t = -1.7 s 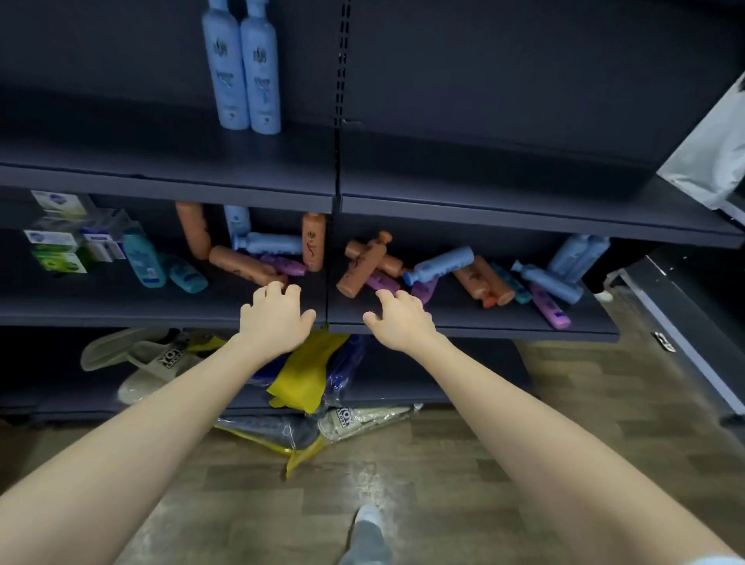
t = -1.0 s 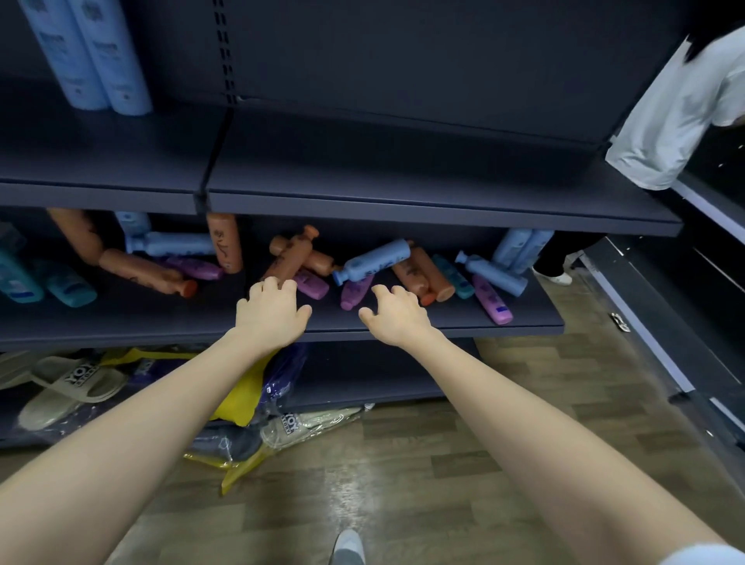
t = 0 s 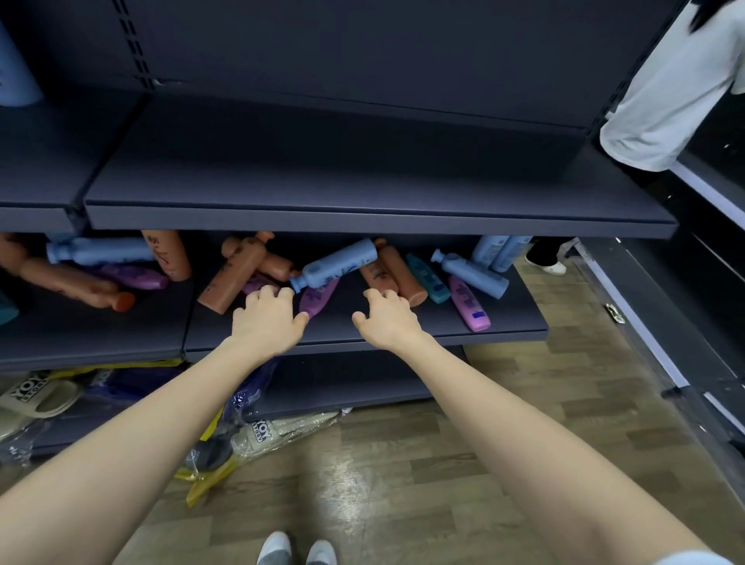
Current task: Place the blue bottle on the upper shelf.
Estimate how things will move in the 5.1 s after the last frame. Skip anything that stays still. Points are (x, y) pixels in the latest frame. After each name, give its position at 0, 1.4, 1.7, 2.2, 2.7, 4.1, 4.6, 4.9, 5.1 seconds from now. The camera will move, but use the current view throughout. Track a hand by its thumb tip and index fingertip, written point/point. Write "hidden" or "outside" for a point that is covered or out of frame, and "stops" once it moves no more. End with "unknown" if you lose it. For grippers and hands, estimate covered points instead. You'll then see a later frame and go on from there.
light blue shampoo bottle: (336, 263) (336, 263) (336, 263) (336, 263) (336, 263) (343, 269) (346, 256) (335, 277) (327, 294)
left hand: (305, 310)/(286, 294) (306, 319)/(297, 305) (309, 313)/(302, 307) (300, 299)/(288, 296) (298, 278)/(295, 275) (301, 281)/(302, 262) (305, 262)/(317, 276) (305, 260)/(320, 274) (319, 271)/(330, 276)
right hand: (356, 311)/(368, 296) (334, 312)/(345, 301) (332, 306)/(342, 294) (331, 287)/(337, 278) (324, 285)/(331, 261) (352, 256)/(343, 263) (326, 264)/(340, 252) (334, 277)/(330, 255) (322, 291)/(317, 276)

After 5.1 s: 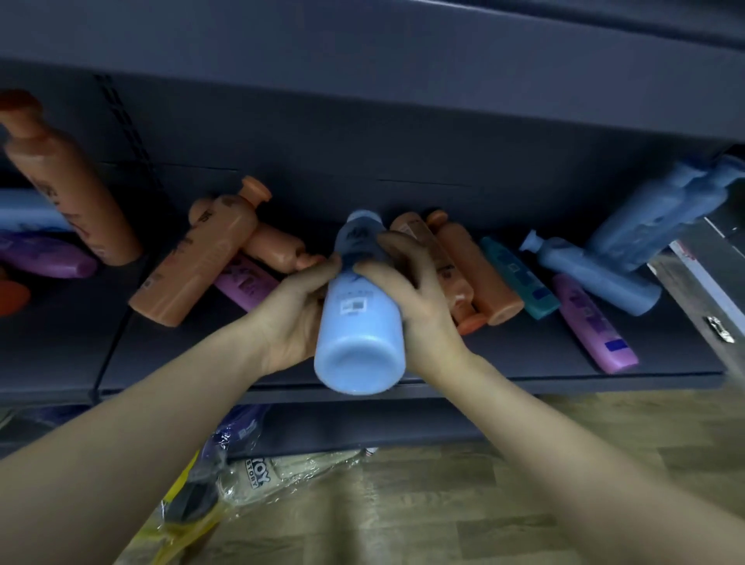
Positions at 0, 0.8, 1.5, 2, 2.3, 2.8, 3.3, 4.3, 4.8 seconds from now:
light blue shampoo bottle: (361, 305) (312, 336) (320, 368) (326, 435) hidden hidden hidden hidden hidden
left hand: (346, 257)/(368, 268) (335, 379)/(315, 318) (361, 457)/(326, 321) outside/(328, 344) unknown
right hand: (350, 298)/(342, 268) (314, 342)/(332, 288) (285, 408)/(344, 308) (250, 509)/(373, 261) unknown

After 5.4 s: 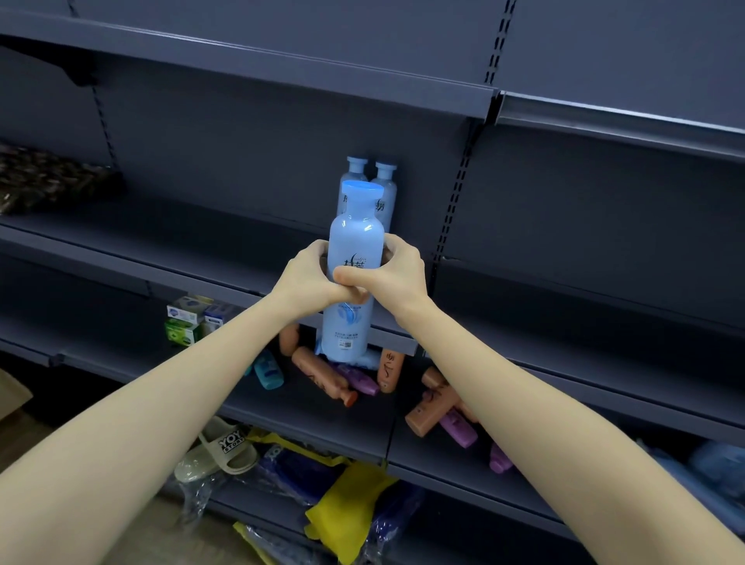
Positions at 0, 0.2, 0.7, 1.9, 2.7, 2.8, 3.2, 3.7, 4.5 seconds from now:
light blue shampoo bottle: (353, 276) (351, 274) (364, 256) (338, 219) (335, 214) (335, 215) (336, 215) (338, 211) (340, 211)
left hand: (367, 297)/(349, 257) (362, 294)/(347, 257) (373, 272)/(360, 241) (344, 239)/(338, 212) (338, 238)/(337, 216) (328, 234)/(337, 216) (335, 230)/(337, 218) (340, 227)/(340, 212) (345, 235)/(341, 211)
right hand: (336, 275)/(355, 250) (334, 274)/(355, 248) (349, 255)/(369, 233) (328, 222)/(342, 205) (331, 220)/(345, 205) (334, 226)/(347, 212) (321, 247)/(343, 226) (324, 240)/(343, 220) (331, 237)/(346, 220)

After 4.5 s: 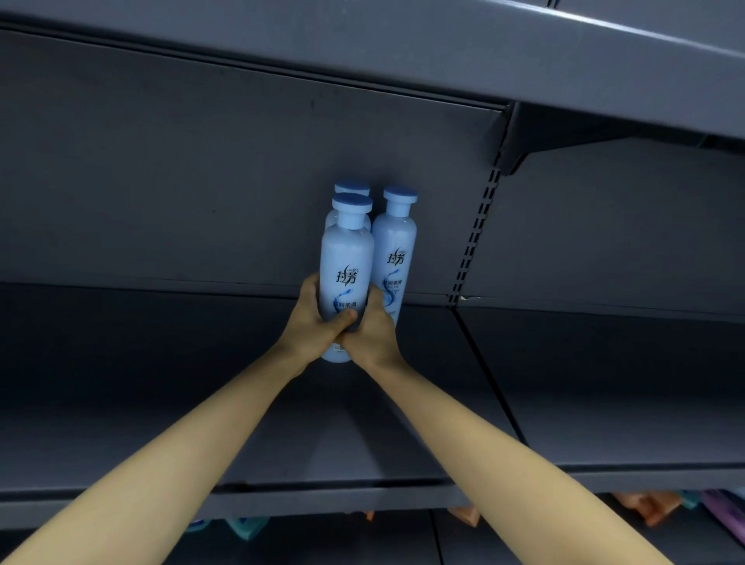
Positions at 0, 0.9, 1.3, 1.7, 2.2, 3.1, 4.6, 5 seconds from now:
left hand: (353, 314)/(334, 273) (353, 315)/(335, 274) (353, 316)/(336, 274) (348, 316)/(338, 279) (333, 337)/(310, 309) (350, 409)/(313, 382) outside outside
right hand: (331, 320)/(348, 287) (333, 323)/(349, 288) (331, 323)/(348, 286) (329, 329)/(349, 297) (347, 353)/(362, 327) (400, 423)/(405, 383) outside outside

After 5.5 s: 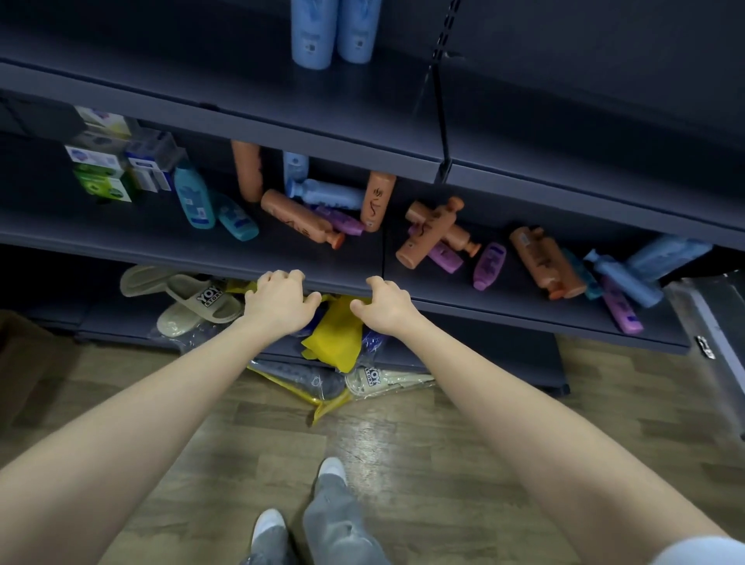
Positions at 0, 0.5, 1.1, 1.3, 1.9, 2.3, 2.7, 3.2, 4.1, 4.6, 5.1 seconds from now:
left hand: (317, 290)/(298, 275) (336, 279)/(318, 270) (327, 264)/(310, 253) (321, 261)/(306, 252) (309, 242)/(297, 228) (306, 212)/(291, 190) (304, 198)/(291, 175) (304, 201)/(289, 172) (309, 196)/(300, 176) (318, 209)/(314, 186) (325, 223)/(321, 202)
right hand: (354, 299)/(368, 280) (357, 283)/(369, 268) (342, 260)/(352, 247) (333, 254)/(343, 242) (320, 241)/(328, 230) (313, 215)/(321, 203) (318, 204)/(323, 179) (314, 204)/(320, 178) (310, 206)/(326, 178) (319, 208)/(327, 181) (318, 211)/(321, 188)

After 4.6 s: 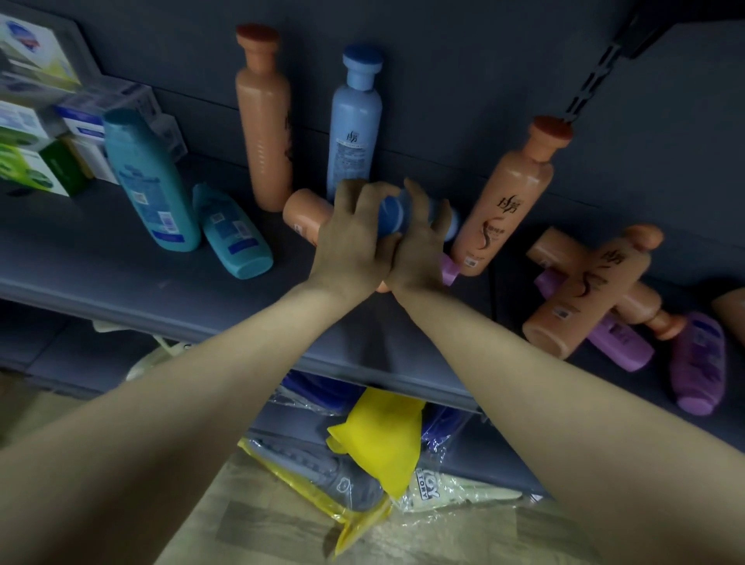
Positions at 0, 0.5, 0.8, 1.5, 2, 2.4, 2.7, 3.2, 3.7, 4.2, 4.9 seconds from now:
light blue shampoo bottle: (417, 215) (413, 219) (429, 221) (455, 237) (423, 282) (396, 310) (373, 312) (357, 326) (370, 324) (394, 350) (475, 344)
left hand: (392, 229)/(389, 182) (415, 264)/(410, 214) (388, 278)/(386, 220) (361, 295)/(338, 221) (355, 351)/(358, 253) (334, 372)/(346, 302) (360, 372)/(339, 303) (390, 394)/(336, 342) (385, 407)/(335, 355) (413, 443)/(370, 364) (530, 508)/(423, 346)
right hand: (392, 229)/(412, 176) (392, 234)/(403, 186) (386, 253)/(424, 192) (499, 224)/(483, 226) (476, 255)/(456, 271) (442, 274)/(428, 288) (400, 335)/(407, 307) (353, 363)/(374, 308) (328, 363)/(380, 318) (376, 419)/(414, 330) (466, 488)/(513, 268)

